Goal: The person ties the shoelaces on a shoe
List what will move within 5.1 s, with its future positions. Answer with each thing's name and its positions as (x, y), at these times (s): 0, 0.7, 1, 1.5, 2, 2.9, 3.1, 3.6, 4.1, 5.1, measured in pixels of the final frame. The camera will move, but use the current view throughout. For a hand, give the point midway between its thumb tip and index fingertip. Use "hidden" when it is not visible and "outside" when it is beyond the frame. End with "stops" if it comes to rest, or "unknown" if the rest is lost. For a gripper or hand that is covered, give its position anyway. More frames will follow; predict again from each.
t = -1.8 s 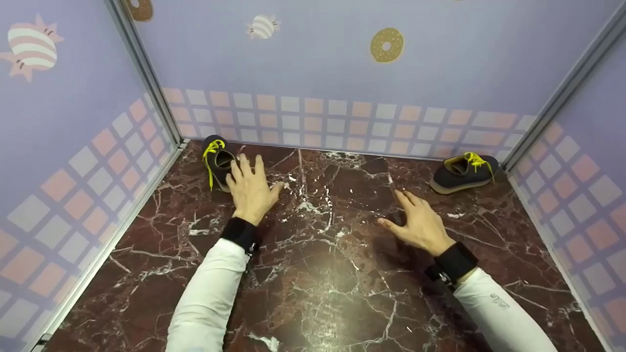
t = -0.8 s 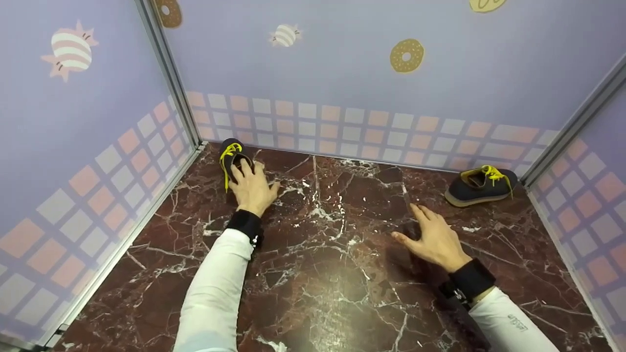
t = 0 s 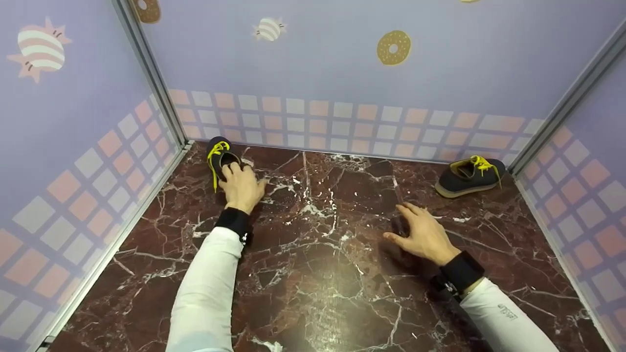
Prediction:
dark shoe with yellow laces: (223, 162) (225, 165) (226, 165) (230, 168) (241, 172) (269, 178) (278, 180) (290, 186) (303, 193) (340, 211)
left hand: (254, 172) (252, 172) (251, 172) (254, 175) (265, 182) (293, 193) (300, 196) (309, 203) (323, 213) (352, 242)
right hand: (388, 215) (384, 216) (381, 217) (376, 218) (372, 218) (368, 219) (367, 219) stops

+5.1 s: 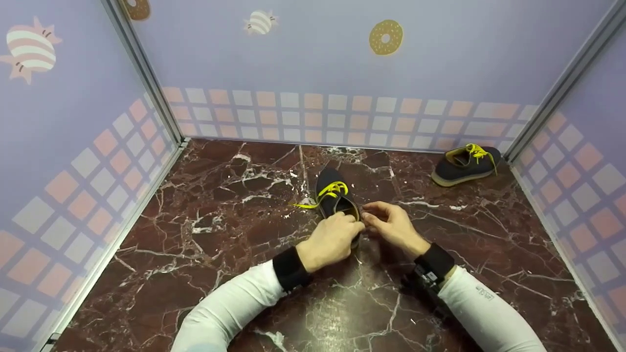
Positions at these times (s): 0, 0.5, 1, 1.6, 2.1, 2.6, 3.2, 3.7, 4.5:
dark shoe with yellow laces: (336, 201) (352, 212) (358, 217) (361, 224) stops
left hand: (349, 233) (363, 245) (366, 247) (349, 208) (350, 202) (355, 188) (359, 179) (364, 173) (374, 178)
right hand: (360, 208) (365, 211) (370, 215) (369, 201) (367, 200) (370, 190) (374, 179) (372, 172) (371, 162)

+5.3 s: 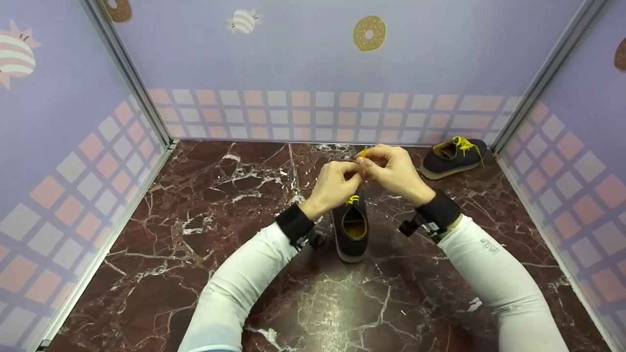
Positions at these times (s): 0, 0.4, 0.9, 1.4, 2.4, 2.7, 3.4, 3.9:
left hand: (361, 172) (354, 166) (354, 163) (354, 164) (354, 164) (351, 165) (338, 168) (337, 172)
right hand: (354, 158) (359, 165) (363, 177) (354, 180) (348, 176) (354, 175) (363, 176) (367, 174)

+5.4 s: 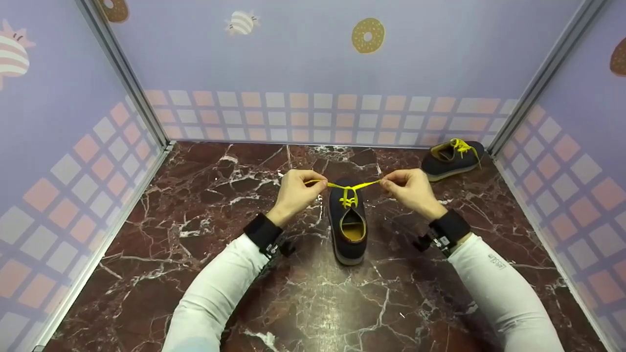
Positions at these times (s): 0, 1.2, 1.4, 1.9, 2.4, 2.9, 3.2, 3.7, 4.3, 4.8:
left hand: (323, 179) (311, 187) (309, 187) (303, 196) (305, 205) (332, 198) (338, 205) stops
right hand: (378, 180) (390, 187) (392, 188) (398, 195) (392, 204) (372, 199) (361, 204) (363, 206) stops

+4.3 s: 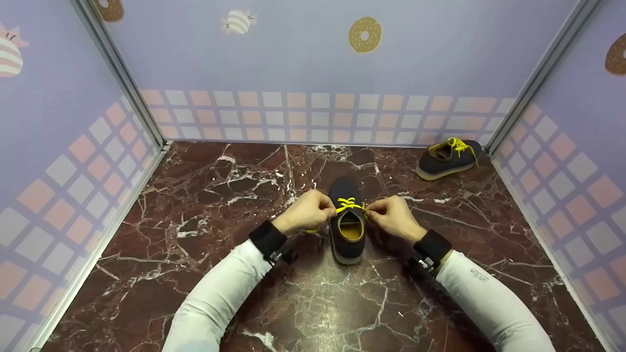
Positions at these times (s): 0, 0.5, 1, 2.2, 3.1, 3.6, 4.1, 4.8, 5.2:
left hand: (331, 210) (336, 209) (342, 200) (344, 191) stops
right hand: (363, 209) (363, 210) (362, 211) (363, 209) (371, 193) (370, 186) (366, 176) (337, 166) (324, 174)

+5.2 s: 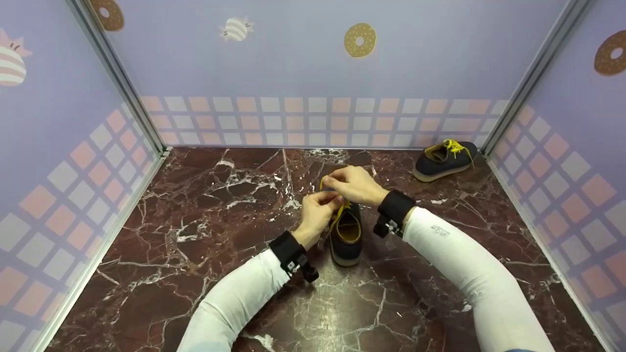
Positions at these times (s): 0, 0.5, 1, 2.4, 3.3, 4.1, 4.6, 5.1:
left hand: (340, 194) (338, 197) (340, 194) (334, 199) (329, 194) (336, 197) (345, 198) (355, 200)
right hand: (321, 177) (317, 190) (337, 188) (341, 194) stops

